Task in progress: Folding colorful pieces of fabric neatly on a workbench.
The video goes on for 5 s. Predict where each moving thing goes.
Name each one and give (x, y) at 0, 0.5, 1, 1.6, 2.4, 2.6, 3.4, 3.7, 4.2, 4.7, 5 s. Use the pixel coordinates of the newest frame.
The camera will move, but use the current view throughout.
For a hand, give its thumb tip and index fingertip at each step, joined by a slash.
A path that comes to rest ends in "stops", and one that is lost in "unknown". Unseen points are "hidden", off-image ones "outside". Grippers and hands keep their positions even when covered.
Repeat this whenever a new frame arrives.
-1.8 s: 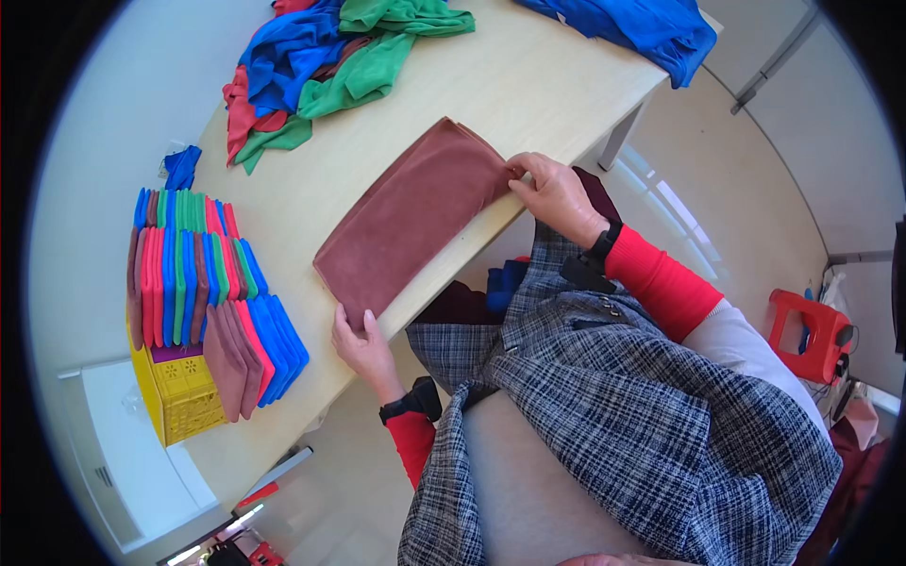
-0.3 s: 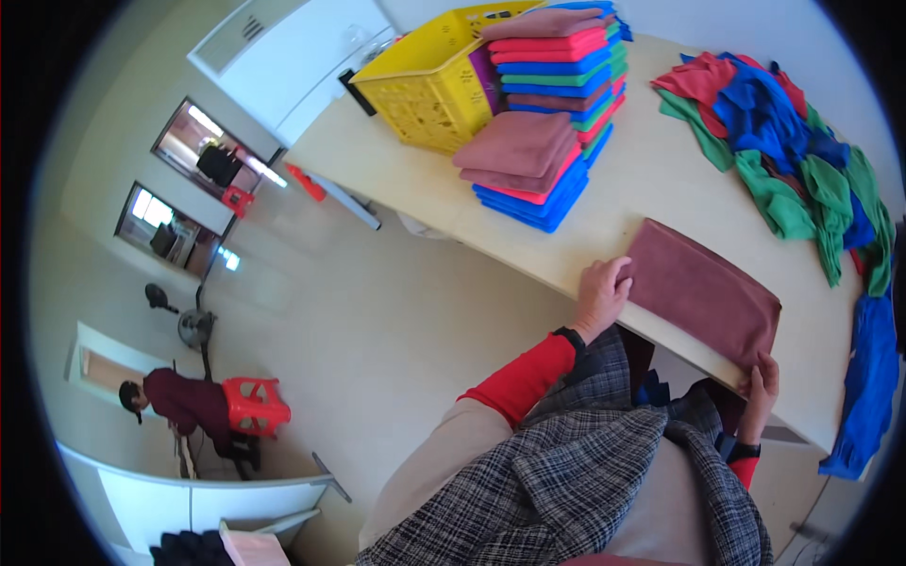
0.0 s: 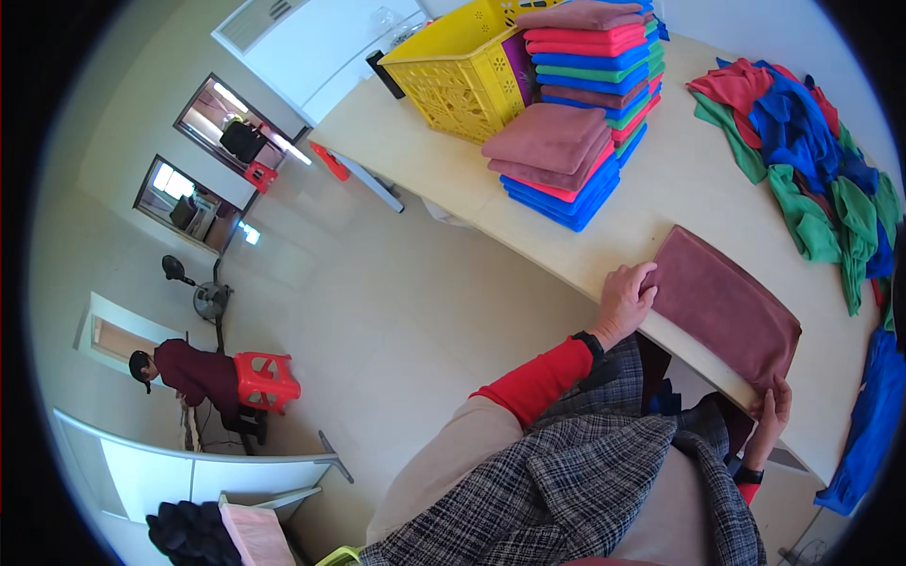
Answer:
maroon cloth: (723, 307) (725, 309) (732, 317) (741, 324) (747, 338) (759, 344) (758, 340) (761, 327) (748, 326) stops
left hand: (652, 289)/(652, 265) (643, 285)/(644, 263) (642, 282)/(641, 260) (757, 300)/(763, 290) (793, 334)/(793, 330) (798, 331)/(800, 326) (796, 334)/(795, 328) (752, 310)/(750, 299) (679, 265)/(676, 258) (664, 259)/(661, 249) (667, 245)/(660, 234)
right hand: (771, 391)/(777, 375) (770, 389)/(773, 375) (768, 392)/(772, 377) (797, 352)/(795, 343) (800, 333)/(797, 333) (805, 331)/(803, 326) (806, 343)/(803, 339) (809, 347)/(808, 343) (816, 358)/(815, 353) (814, 371)/(814, 367) (825, 368)/(826, 363)

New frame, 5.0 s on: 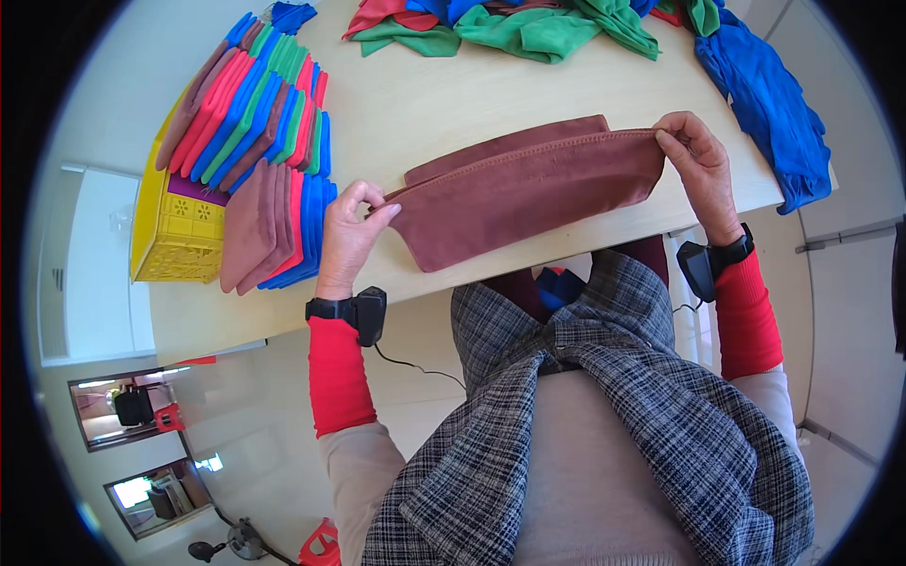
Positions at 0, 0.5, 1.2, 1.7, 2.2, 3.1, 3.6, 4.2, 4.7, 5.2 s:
maroon cloth: (524, 194) (519, 66) (475, 37) (509, 165) (512, 183) (504, 181) stops
left hand: (394, 209)/(378, 211) (228, 119)/(224, 110) (257, 67)/(252, 73) (410, 269)/(412, 262) (418, 293)/(419, 285) (445, 201)/(423, 169) (474, 140)/(463, 110) (424, 134)/(402, 118) unknown
right hand: (659, 136)/(655, 131) outside outside (630, 217)/(629, 207) (632, 247)/(631, 241) (566, 178)/(585, 139) (473, 139)/(481, 105) (559, 99)/(574, 75) (496, 172)/(500, 137) (566, 144)/(577, 115)

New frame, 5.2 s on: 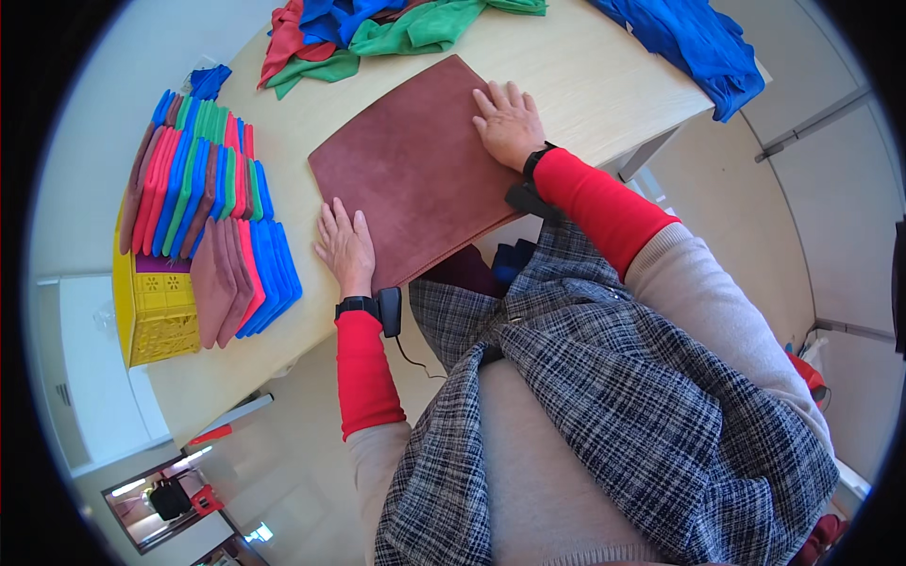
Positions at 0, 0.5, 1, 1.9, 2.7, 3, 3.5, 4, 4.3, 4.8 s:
maroon cloth: (422, 170) (422, 170) (422, 170) (422, 170) (436, 191) (423, 173) (419, 166) (418, 162) (421, 168) (423, 177)
left hand: (359, 213)/(333, 199) (403, 217)/(371, 194) (385, 247)/(360, 224) (433, 273)/(415, 230) (357, 304)/(356, 296) (322, 205)/(320, 207) (334, 192)/(322, 181) (340, 245)/(316, 235) (345, 247)/(321, 236) (393, 230)/(377, 204)
right hand: (474, 119)/(479, 89) (455, 167)/(445, 130) (499, 158)/(498, 123) (470, 191)/(466, 146) (560, 196)/(538, 188) (492, 102)/(486, 107) (486, 90)/(488, 83) (507, 146)/(500, 124) (514, 144)/(502, 126) (506, 148)/(490, 129)

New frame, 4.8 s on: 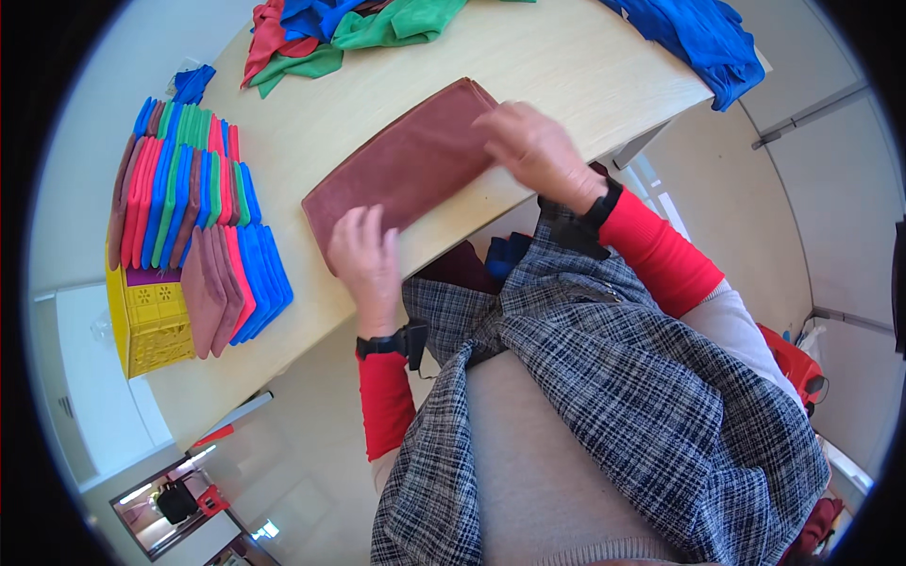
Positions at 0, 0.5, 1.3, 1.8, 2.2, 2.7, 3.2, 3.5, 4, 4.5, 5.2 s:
left hand: (382, 232)/(364, 207) (408, 227)/(405, 208) (370, 277)/(368, 257) (419, 247)/(410, 226) (402, 253)/(393, 236) (422, 202)/(397, 171) (355, 230)/(325, 215) (362, 215)/(331, 197) (391, 190)/(368, 167) (353, 210)/(322, 202) (377, 199)/(352, 179)
right hand: (496, 144)/(479, 125) (500, 180)/(486, 173) (516, 175)/(500, 167) (487, 212)/(466, 197) (511, 186)/(499, 169) (418, 182)/(415, 142) (456, 140)/(460, 100) (445, 141)/(444, 102) (429, 153)/(424, 118) (457, 129)/(458, 94) (415, 164)/(403, 131)

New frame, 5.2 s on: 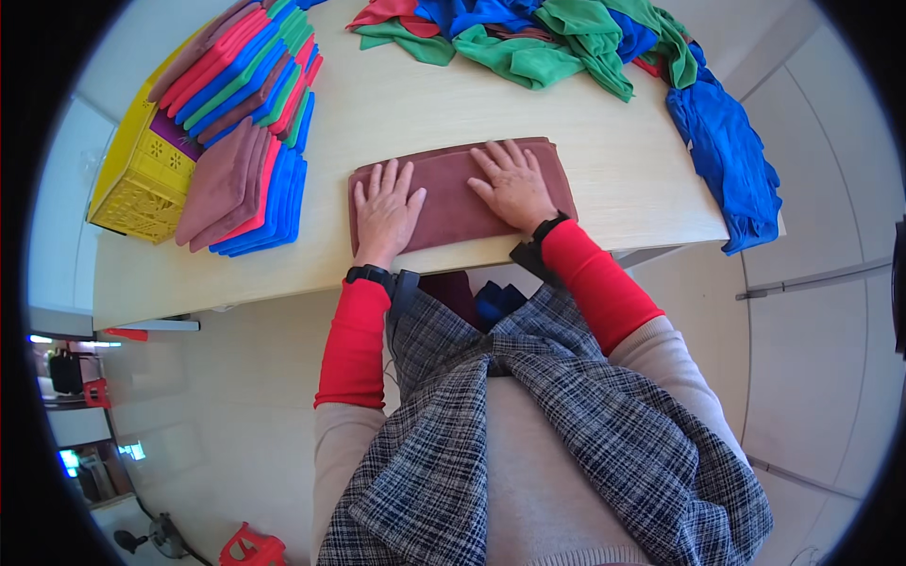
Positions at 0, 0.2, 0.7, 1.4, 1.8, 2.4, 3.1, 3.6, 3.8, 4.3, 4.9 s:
maroon cloth: (457, 195) (457, 195) (457, 195) (457, 195) (457, 195) (457, 195) (465, 208) (468, 197) (489, 192) (503, 191) (504, 196)
left hand: (423, 193)/(411, 164) (397, 193)/(380, 166) unknown
right hand: (472, 182)/(477, 149) (506, 171)/(515, 141) (528, 181)/(539, 152) (533, 187)/(543, 158) (446, 216)/(451, 179) (545, 191)/(558, 162) unknown

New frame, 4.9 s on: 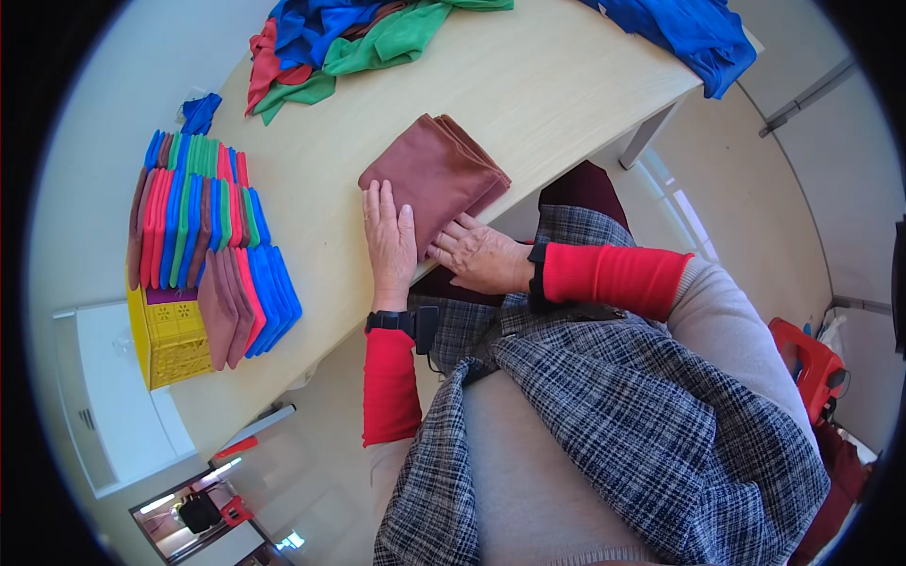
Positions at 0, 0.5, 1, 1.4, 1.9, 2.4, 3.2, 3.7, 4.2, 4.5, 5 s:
left hand: (404, 207)/(383, 183) (421, 219)/(392, 185) (423, 218)/(390, 185) (440, 209)/(402, 175) (441, 233)/(408, 199) (416, 191)/(388, 167) (433, 238)/(427, 205) (434, 244)/(426, 209) (435, 252)/(428, 216) (409, 265)/(404, 227) (437, 213)/(407, 183)
right hand: (450, 280)/(427, 242) (399, 253)/(389, 219) (413, 188)/(408, 152) (417, 181)/(411, 148) stops

